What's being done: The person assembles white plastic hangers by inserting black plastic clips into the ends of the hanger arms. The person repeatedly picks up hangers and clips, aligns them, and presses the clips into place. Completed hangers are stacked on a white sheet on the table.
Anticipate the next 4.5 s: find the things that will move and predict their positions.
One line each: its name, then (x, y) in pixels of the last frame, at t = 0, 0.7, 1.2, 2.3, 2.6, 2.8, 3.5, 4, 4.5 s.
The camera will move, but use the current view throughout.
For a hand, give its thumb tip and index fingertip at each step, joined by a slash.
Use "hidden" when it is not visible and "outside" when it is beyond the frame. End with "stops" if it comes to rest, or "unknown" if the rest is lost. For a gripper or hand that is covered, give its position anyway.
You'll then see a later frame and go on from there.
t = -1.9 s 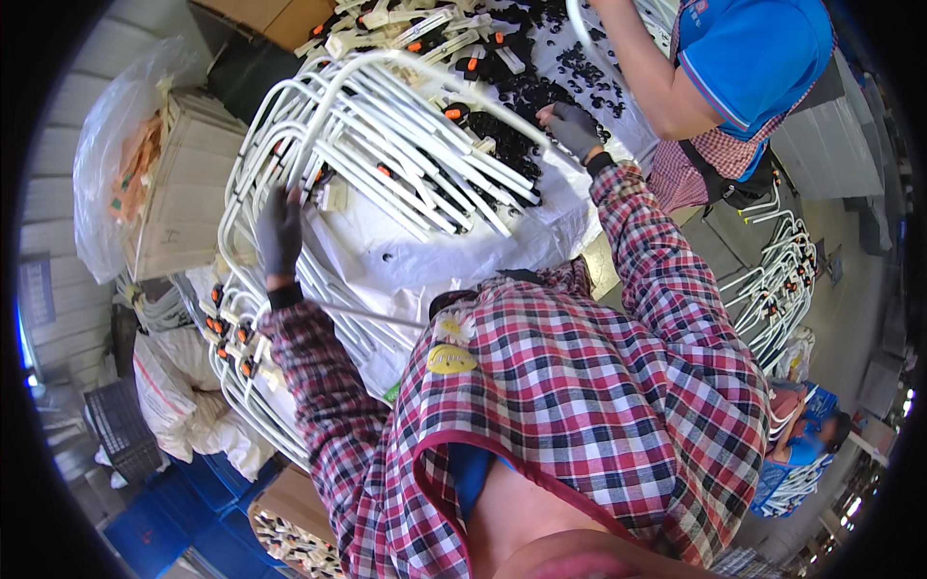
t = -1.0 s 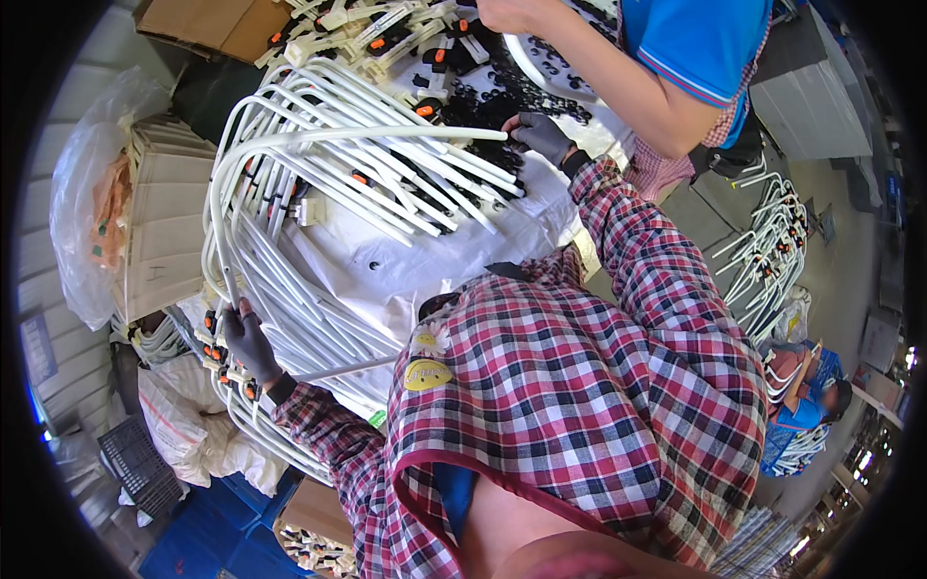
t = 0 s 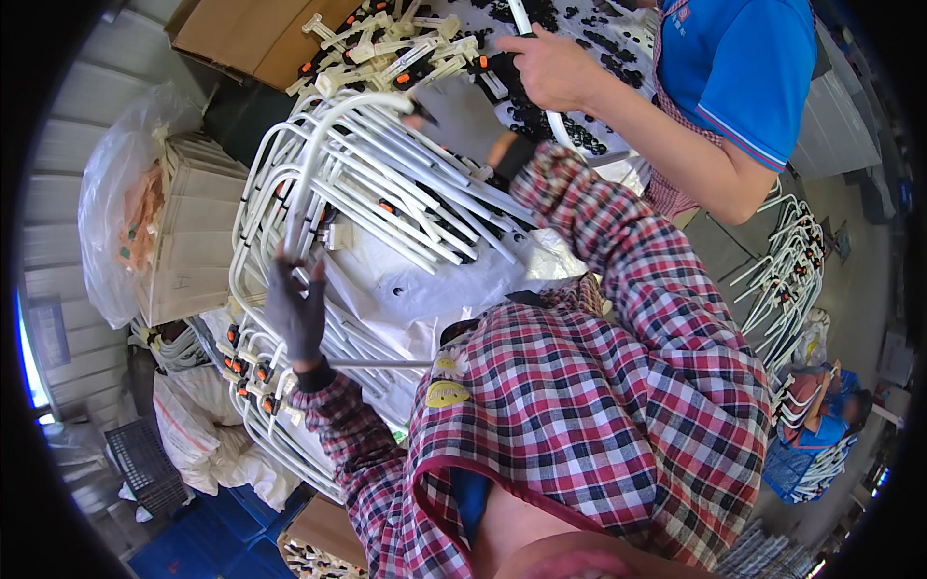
white U-shaped hanger tube: (293, 243) (287, 252) (252, 297) (331, 162) (302, 209) (285, 241) (247, 277) stops
cream and black clamp with orange knob: (469, 89) (476, 78) (538, 103) (345, 172) (294, 218) (277, 250) (245, 289) stops
left hand: (314, 264)/(286, 245) (292, 269)/(286, 260) (261, 315)/(261, 309) (356, 188)/(350, 169) (312, 226)/(300, 217) (291, 254)/(283, 254) (256, 286)/(258, 291) (254, 282)/(251, 279) (254, 285)/(252, 282)
right hand: (409, 126)/(416, 108) (481, 75)/(493, 72) (541, 94)/(534, 92) (352, 125)/(332, 109) (494, 89)/(488, 81) (493, 98)/(495, 89) (485, 154)/(481, 143) (491, 152)/(489, 139) (490, 150)/(485, 134)

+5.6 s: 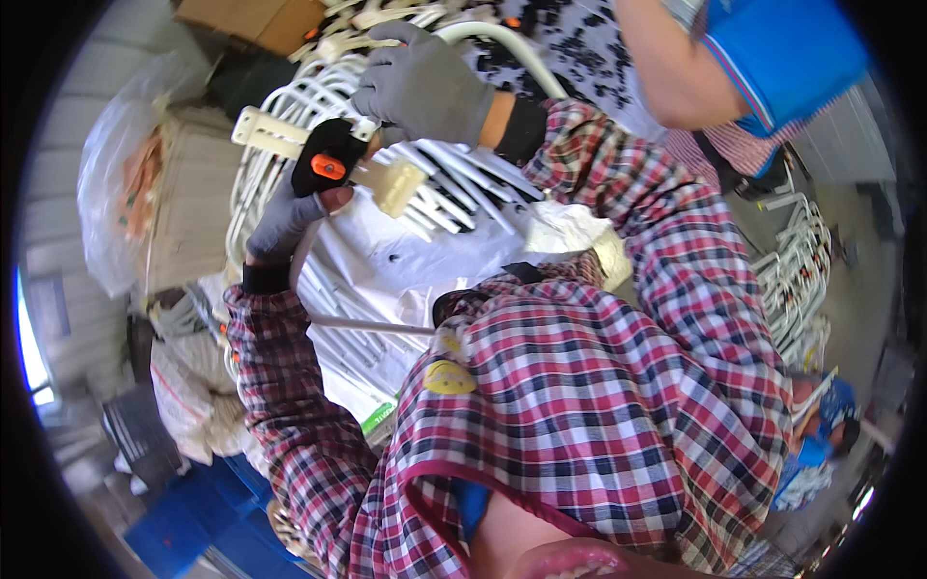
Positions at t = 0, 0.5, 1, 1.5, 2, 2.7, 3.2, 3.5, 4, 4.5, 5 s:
white U-shaped hanger tube: (348, 166) (342, 158) (312, 177) (315, 171) (321, 176) (330, 168) (348, 79) (172, 425) (223, 409) (218, 416) (237, 397)
cream and black clamp with orange knob: (327, 159) (320, 154) (296, 175) (299, 167) (304, 167) (310, 164) (343, 54) (173, 428) (220, 410) (214, 415) (236, 395)
left hand: (343, 194)/(343, 134) (316, 180)/(327, 137) (303, 196)/(306, 155) (303, 188)/(312, 148) (309, 191)/(320, 157) (325, 201)/(322, 148) (307, 306)/(255, 318) (330, 315)/(279, 324) (353, 375)/(336, 368) (362, 383)/(344, 383) (363, 380)/(345, 381)
right hand: (388, 136)/(376, 103) (584, 145)/(589, 141) (573, 161)/(575, 152) (457, 116)/(448, 111) (343, 146)/(327, 137) (354, 137)/(354, 111) (542, 129)/(545, 142) (437, 304)/(415, 290) (466, 206)/(463, 199) (393, 202)/(380, 175) (354, 206)/(368, 223)

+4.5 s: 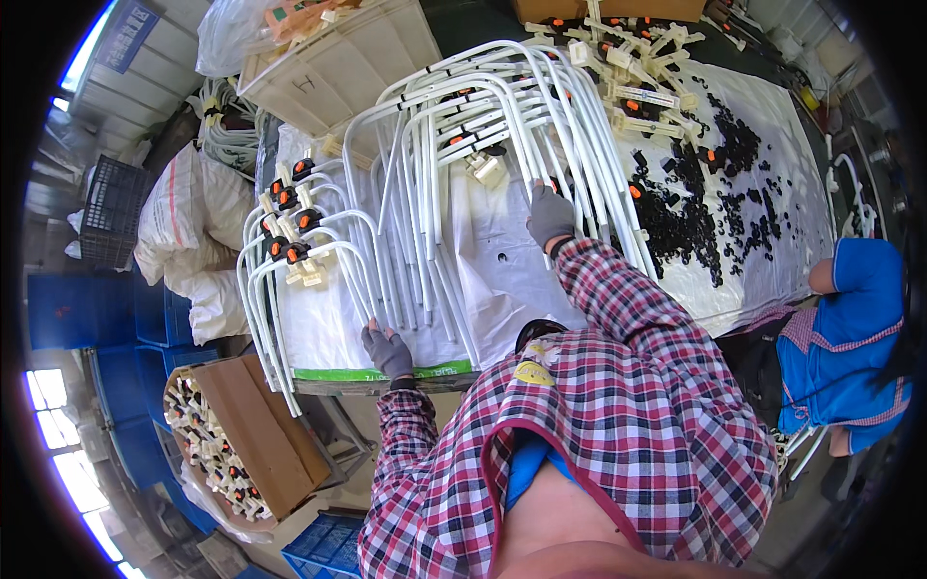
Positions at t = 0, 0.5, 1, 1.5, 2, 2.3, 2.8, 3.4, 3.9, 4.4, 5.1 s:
white U-shaped hanger tube: (297, 256) (333, 255) stops
cream and black clamp with orange knob: (295, 252) (336, 252) stops
white U-shaped hanger tube: (449, 80) (434, 80) outside (426, 119) (305, 214) (340, 169) (339, 165) (342, 164) (334, 170) (458, 140) (363, 190)
cream and black clamp with orange knob: (710, 155) (710, 155) (710, 155) (710, 155) (710, 155) (710, 155) (710, 155) (710, 155) (710, 155) (710, 155) (695, 167)
small black plastic clip: hidden hidden hidden hidden hidden (655, 237) (657, 238) (659, 248) (660, 248) (663, 126) hidden
left hand: (387, 330)/(370, 318) (388, 328)/(371, 316) (350, 209)/(298, 198) (443, 134)/(444, 123) (324, 245)/(322, 240) (356, 193)/(354, 201) (363, 183)/(359, 184) (365, 183)/(365, 184) (358, 196)/(357, 189) (503, 182)/(498, 134) (386, 195)/(381, 188)
right hand: (534, 212)/(542, 186) (517, 192)/(511, 213) (724, 229)/(696, 249) (674, 232)/(673, 233) (646, 206)/(653, 205) (669, 238)/(660, 233) (665, 241)/(663, 230) (655, 254)/(646, 245) (649, 255)/(640, 249) (643, 135)/(650, 141) (688, 178)/(698, 187)

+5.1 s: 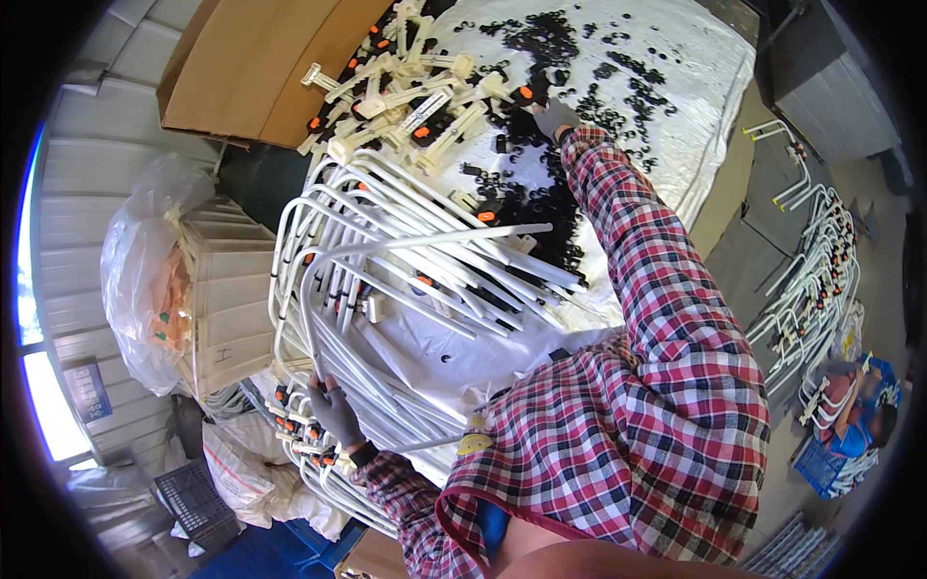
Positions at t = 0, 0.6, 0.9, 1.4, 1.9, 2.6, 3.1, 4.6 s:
white U-shaped hanger tube: (319, 369) (297, 334) (292, 338) (292, 332) (364, 221) (292, 339) stops
cream and black clamp with orange knob: (524, 96) (518, 145) (519, 158) (500, 175) (381, 228) (292, 349) (287, 346) (282, 347)
small black plastic clip: hidden hidden hidden hidden hidden hidden (512, 172) (523, 199)
left hand: (327, 374)/(322, 370) (306, 346)/(306, 342) (300, 348)/(300, 343) (302, 341)/(288, 329) (386, 236)/(363, 206) (303, 346)/(294, 337) (299, 342)/(286, 333) (293, 339)/(289, 323)
right hand: (529, 110)/(546, 106) (528, 112)/(523, 118) (520, 121)/(508, 126) (503, 142)/(491, 156) (407, 216)/(360, 193) (524, 148)/(532, 142) (513, 182)/(505, 169) (515, 201)/(507, 198)

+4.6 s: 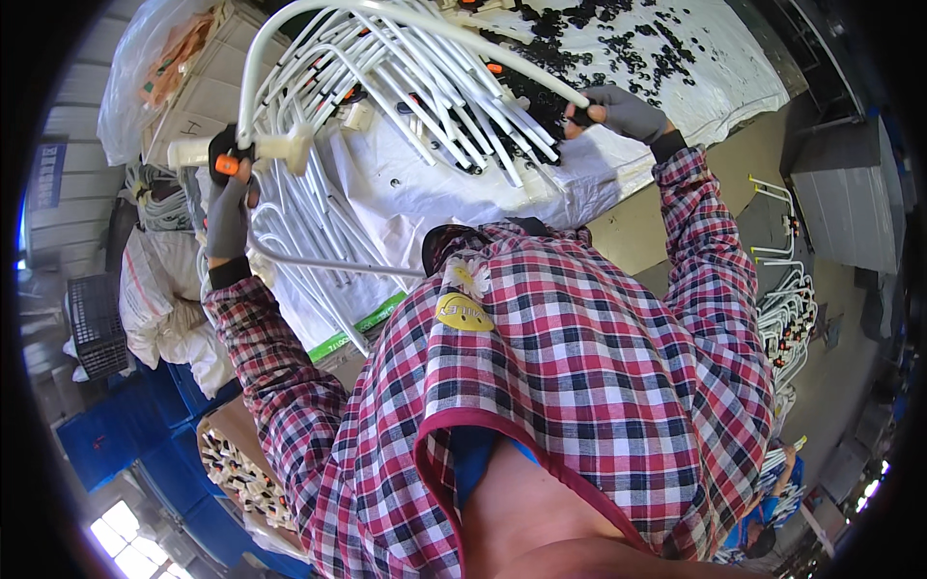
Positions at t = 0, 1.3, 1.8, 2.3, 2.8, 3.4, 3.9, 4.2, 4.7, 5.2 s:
white U-shaped hanger tube: (245, 152) (332, 89) (362, 35) (362, 41) (368, 40) (331, 69) (190, 122) (148, 301) (234, 278) (234, 281)
cream and black clamp with orange knob: (227, 156) (320, 103) (345, 37) (344, 35) (350, 35) (311, 80) (230, 93) (143, 309) (231, 277) (231, 281)
small black plastic clip: (582, 113) (349, 68) (380, 19) (378, 26) (385, 18) (345, 53) hidden hidden hidden hidden
left hand: (244, 157)/(248, 139) (338, 138)/(329, 58) (348, 72)/(364, 12) (347, 65)/(364, 21) (352, 76)/(376, 24) (319, 123)/(311, 57) (199, 244)/(160, 271) (279, 234)/(257, 235) (324, 287)/(307, 285) (340, 298)/(315, 300)
right hand: (577, 109)/(563, 104) (408, 177)/(403, 173) (452, 109)/(438, 100) (409, 19)/(391, 2) (393, 39)/(383, 7) (501, 21)/outside (498, 77)/(502, 89) (419, 233)/(402, 217) (493, 156)/(493, 151) (420, 142)/(432, 116)

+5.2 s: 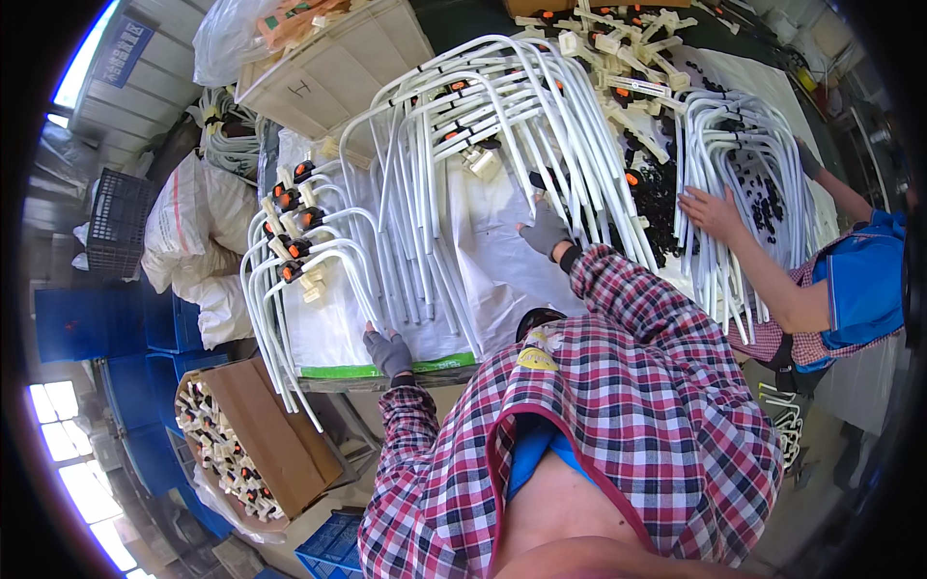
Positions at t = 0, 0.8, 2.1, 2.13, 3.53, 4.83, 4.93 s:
white U-shaped hanger tube: (413, 90) outside (333, 170) (329, 173) (316, 191) (535, 114) (527, 116)
left hand: (391, 331)/(365, 324) (345, 87)/(290, 48) (357, 189)/(356, 195) (352, 194)/(351, 199) (344, 216)/(337, 211) (562, 138)/(544, 95) (553, 140)/(538, 97)
right hand: (521, 221)/(537, 200) (671, 221)/(643, 254) (646, 182)/(650, 172) (643, 176)/(648, 164) (646, 228)/(651, 225) (579, 118)/(582, 115) (573, 125)/(575, 117)

